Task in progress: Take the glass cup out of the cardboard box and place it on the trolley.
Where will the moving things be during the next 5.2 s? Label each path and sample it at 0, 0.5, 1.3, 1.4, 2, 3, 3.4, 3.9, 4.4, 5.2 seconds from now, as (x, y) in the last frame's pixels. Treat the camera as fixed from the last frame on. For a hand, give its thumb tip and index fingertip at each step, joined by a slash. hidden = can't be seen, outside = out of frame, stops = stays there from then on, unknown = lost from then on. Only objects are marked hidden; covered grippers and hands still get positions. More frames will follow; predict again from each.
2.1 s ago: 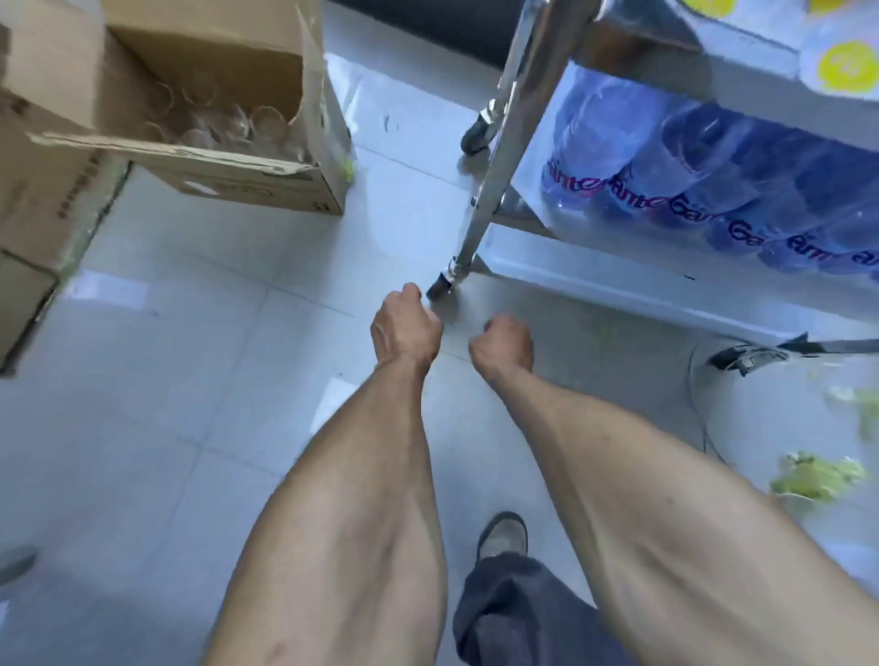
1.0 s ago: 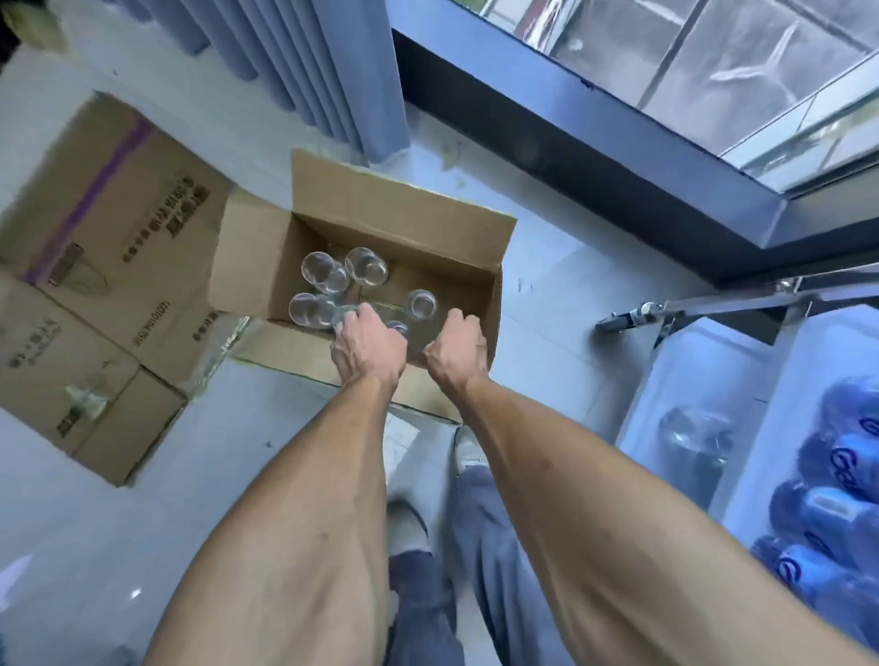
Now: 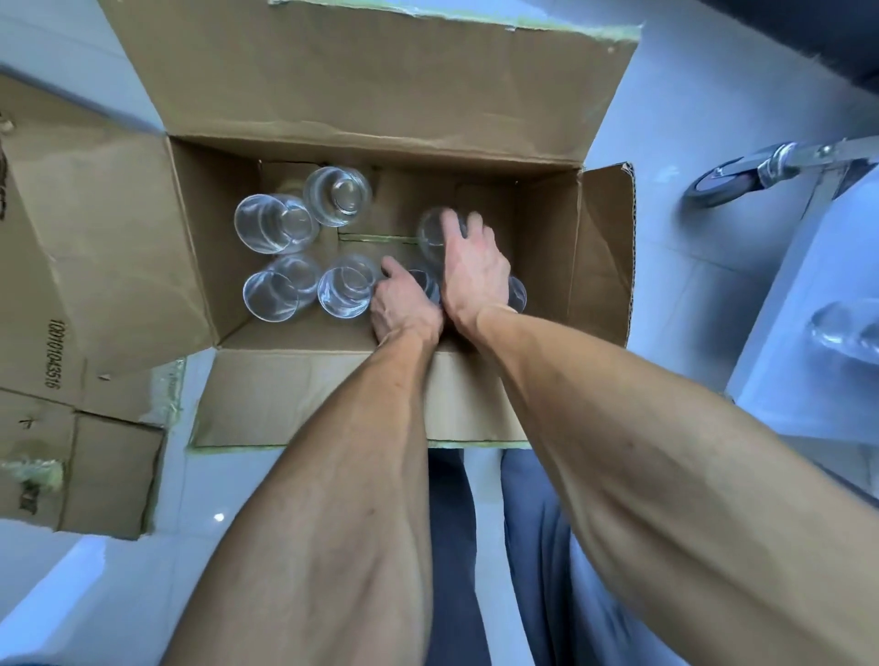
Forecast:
clear glass cup: (422, 286) (397, 229) (514, 510) (542, 569) outside hidden hidden (862, 393) (857, 368) (841, 355)
clear glass cup: (439, 236) (511, 219) (648, 431) (678, 486) (810, 618) hidden hidden outside outside outside
left hand: (430, 293)/(394, 275) (432, 255)/(359, 217) (519, 527)/(414, 454) (563, 594)/(439, 534) outside/(698, 661) outside outside (849, 416)/(853, 395) (845, 395)/(838, 372) (811, 420)/(810, 397)
right hand: (456, 260)/(452, 211) (498, 235)/(546, 180) (644, 477)/(727, 379) (653, 540)/(734, 468) (798, 654)/(851, 621) outside outside (857, 418)/outside (865, 396)/outside (855, 427)/outside

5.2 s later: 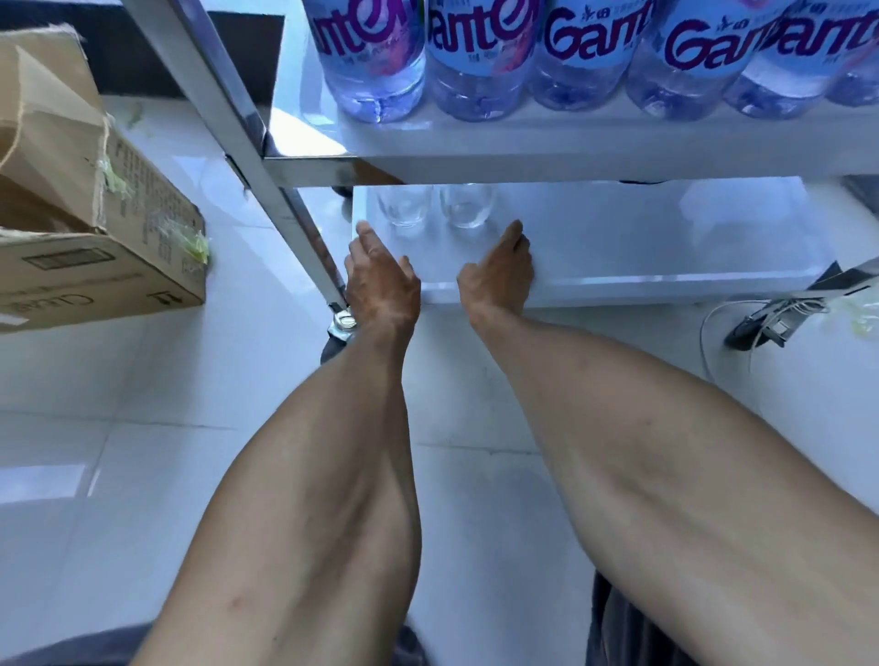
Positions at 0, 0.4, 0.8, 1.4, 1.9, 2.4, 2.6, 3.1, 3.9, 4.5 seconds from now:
clear glass cup: outside outside outside outside outside (12, 230) (24, 227) outside outside outside
clear glass cup: (114, 243) (114, 243) (114, 243) (114, 243) (114, 243) (105, 244) (95, 230) (26, 150) outside outside
left hand: (396, 255)/(359, 222) (263, 370)/(271, 347) outside outside outside (8, 242)/outside (25, 233)/outside outside outside outside
right hand: (481, 266)/(521, 225) (421, 372)/(432, 349) (78, 346)/(98, 339) outside (32, 215)/(84, 191) (77, 249)/(118, 211) (58, 238)/(99, 207) outside/(42, 114) outside outside

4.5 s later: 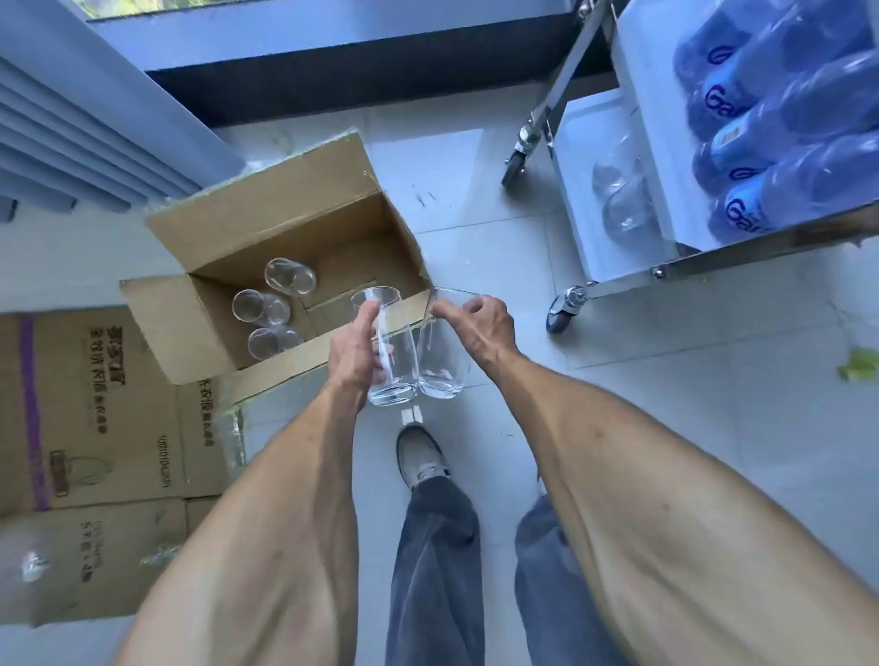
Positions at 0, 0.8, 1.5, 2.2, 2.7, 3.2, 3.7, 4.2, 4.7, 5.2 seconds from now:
clear glass cup: (386, 346) (775, 373) (701, 265) (680, 257) (657, 239) (646, 227) (636, 228) (639, 231) (636, 248) (636, 248)
clear glass cup: (445, 343) (855, 380) (750, 257) (715, 243) (698, 221) (689, 217) (681, 220) (682, 220) (672, 238) (672, 238)
left hand: (377, 301)/(393, 330) (816, 384)/(751, 370) (731, 255)/(685, 251) (704, 250)/(664, 248) (677, 256)/(640, 246) (661, 251)/(626, 241) (649, 255)/(614, 243) (645, 272)/(612, 254) (655, 319)/(630, 295) (640, 417)/(611, 403)
right hand: (433, 302)/(462, 320) (836, 404)/(865, 373) (736, 265)/(766, 237) (707, 247)/(725, 223) (685, 254)/(721, 212) (684, 255)/(706, 226) (677, 259)/(698, 225) (680, 263)/(693, 237) (707, 297)/(708, 273) (690, 399)/(670, 385)

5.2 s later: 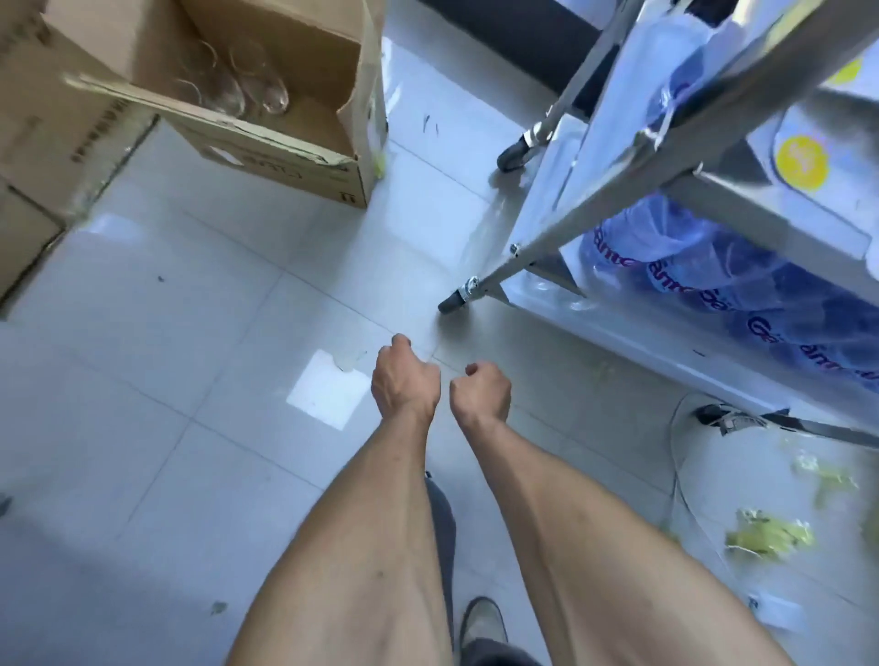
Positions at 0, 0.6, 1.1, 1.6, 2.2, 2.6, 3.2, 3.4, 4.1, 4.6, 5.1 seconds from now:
clear glass cup: (213, 76) (213, 76) (213, 76) (213, 76) (212, 72) (229, 78) (234, 82) (237, 81) (222, 7) outside (204, 8)
clear glass cup: (260, 77) (260, 77) (260, 77) (260, 77) (259, 76) (266, 85) (304, 105) (310, 110) (290, 76) (278, 40) (273, 53)
left hand: (410, 366)/(403, 344) (201, 32)/(203, 27) (162, 10)/(148, 3) (153, 25)/(143, 19) (219, 73)/(173, 44) (227, 73)/(202, 54) (233, 77)/(207, 57) (238, 75)/(210, 59) outside outside outside
right hand: (466, 388)/(464, 373) (298, 102)/(296, 99) (256, 28)/(266, 32) (211, 37)/(231, 36) (237, 64)/(251, 34) (250, 67)/(263, 42) (278, 95)/(297, 83) (293, 106)/(315, 83) (254, 17)/(292, 22) outside outside

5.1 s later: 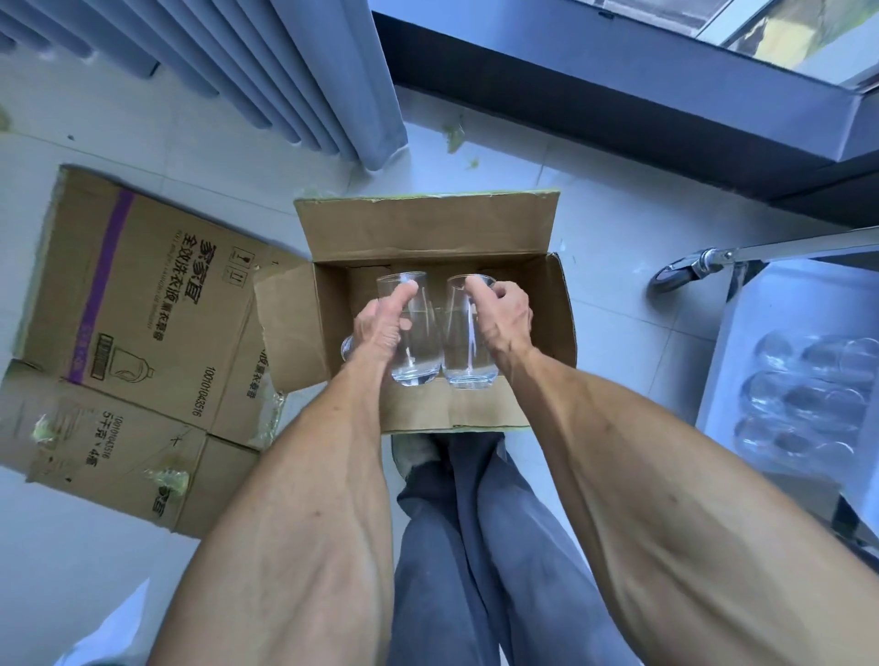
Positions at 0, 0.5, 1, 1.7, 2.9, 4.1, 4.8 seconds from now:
clear glass cup: (411, 328) (459, 403) (611, 652) outside outside outside outside
clear glass cup: (470, 331) (509, 399) (617, 580) outside outside outside outside
left hand: (416, 281)/(409, 306) (466, 342)/(449, 367) (598, 540)/(540, 534) outside outside outside/(873, 447) (843, 487)/(841, 484)
right hand: (471, 278)/(479, 301) (488, 345)/(500, 359) (597, 550)/(627, 514) outside outside outside outside

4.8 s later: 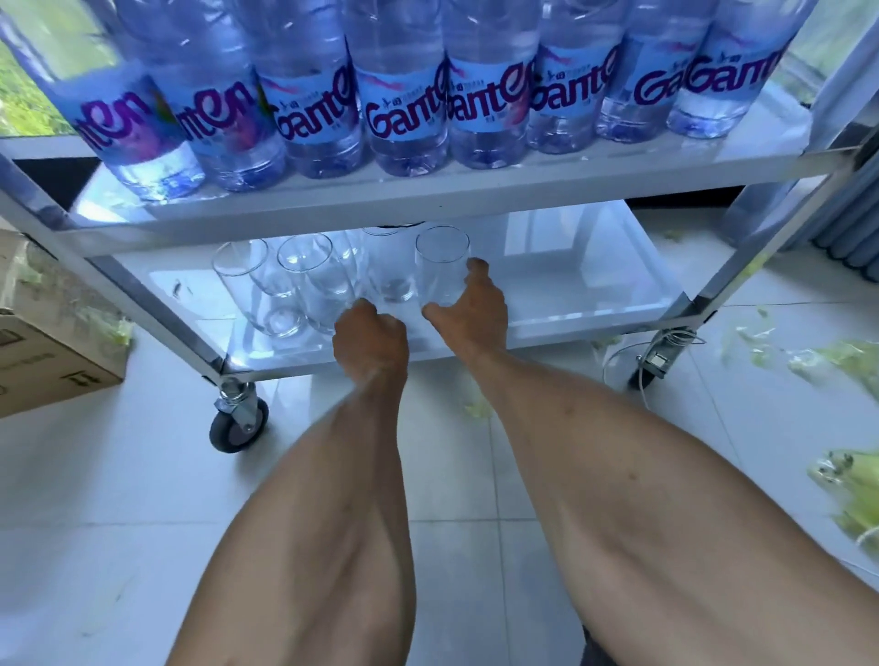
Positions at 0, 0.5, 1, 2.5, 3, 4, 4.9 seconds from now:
clear glass cup: (442, 268) (395, 277) (377, 270) (271, 251) hidden hidden hidden
left hand: (372, 326)/(375, 326) (326, 326)/(303, 322) (338, 317)/(301, 318) outside/(15, 506) outside outside outside
right hand: (426, 306)/(466, 264) (379, 319)/(415, 269) (356, 312)/(406, 263) (183, 506)/(226, 483) outside outside outside

